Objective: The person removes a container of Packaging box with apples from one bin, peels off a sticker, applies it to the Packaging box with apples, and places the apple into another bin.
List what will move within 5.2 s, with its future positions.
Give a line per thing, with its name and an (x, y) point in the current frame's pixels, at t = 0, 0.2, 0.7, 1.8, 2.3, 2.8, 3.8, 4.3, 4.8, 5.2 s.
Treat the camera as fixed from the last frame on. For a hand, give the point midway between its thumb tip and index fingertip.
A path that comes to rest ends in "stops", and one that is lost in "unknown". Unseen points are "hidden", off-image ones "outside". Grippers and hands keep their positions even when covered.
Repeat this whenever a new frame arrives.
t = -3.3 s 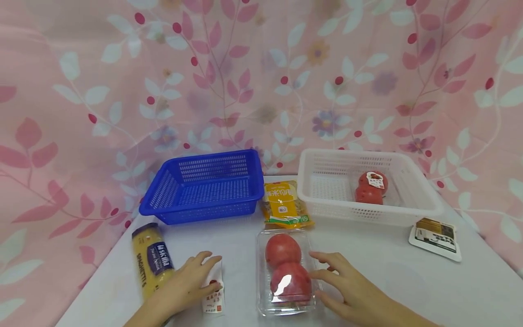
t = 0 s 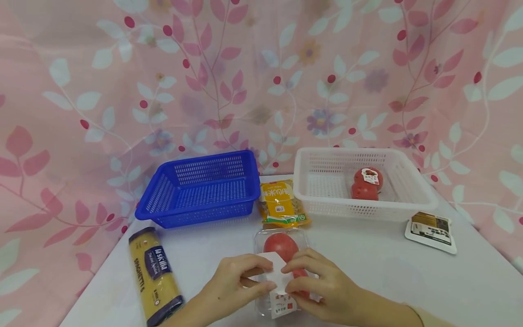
white fruit label sticker: (282, 299) (280, 291) (281, 286) (287, 272) (295, 254) (288, 251) (283, 258) stops
white sticker backing paper: (277, 281) (268, 274) (243, 275) (210, 286) (209, 282) (207, 277) stops
left hand: (272, 278) (258, 268) (226, 261) (209, 292) (231, 275) (252, 267) (280, 286) (281, 291) (280, 293) (279, 295)
right hand: (286, 298) (286, 302) (287, 298) (295, 263) (287, 243) (282, 239) (278, 245) (278, 246) (275, 268) (283, 289)

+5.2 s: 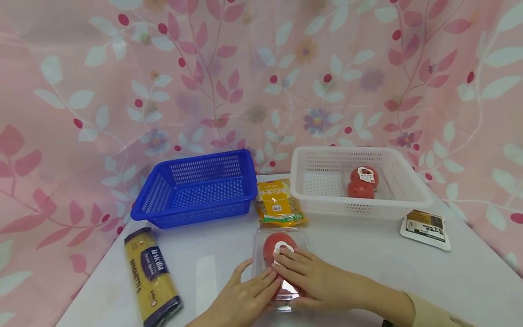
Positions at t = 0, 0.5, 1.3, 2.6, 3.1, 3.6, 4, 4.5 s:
clear plastic box of red fruit: (282, 270) (282, 270) (282, 270) (284, 270) (283, 270) (284, 269) (284, 269) (291, 248)
white fruit label sticker: (283, 254) (283, 254) (283, 254) (285, 260) (283, 259) (284, 258) (285, 259) (291, 238)
left hand: (277, 294) (265, 298) (257, 270) (264, 276) (265, 276) (270, 274) (273, 273) (278, 254)
right hand: (280, 287) (284, 319) (293, 295) (300, 276) (296, 276) (293, 275) (291, 277) (297, 260)

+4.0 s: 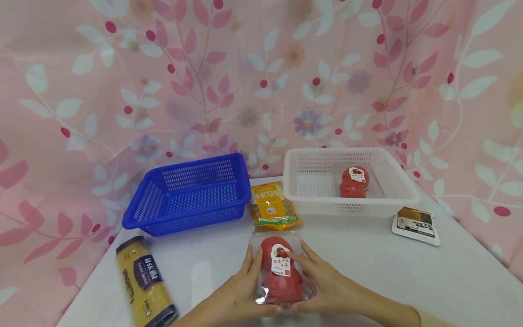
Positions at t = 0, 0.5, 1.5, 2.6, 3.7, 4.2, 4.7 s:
clear plastic box of red fruit: (280, 271) (286, 249) (305, 183) (316, 176) (317, 181) stops
white fruit label sticker: (280, 261) (286, 240) (306, 173) (316, 163) (317, 168) (315, 172) (316, 173)
left hand: (269, 276) (274, 257) (296, 186) (313, 169) (315, 176) (311, 189) (311, 189)
right hand: (287, 279) (292, 262) (313, 190) (322, 170) (321, 176) (320, 184) (319, 185)

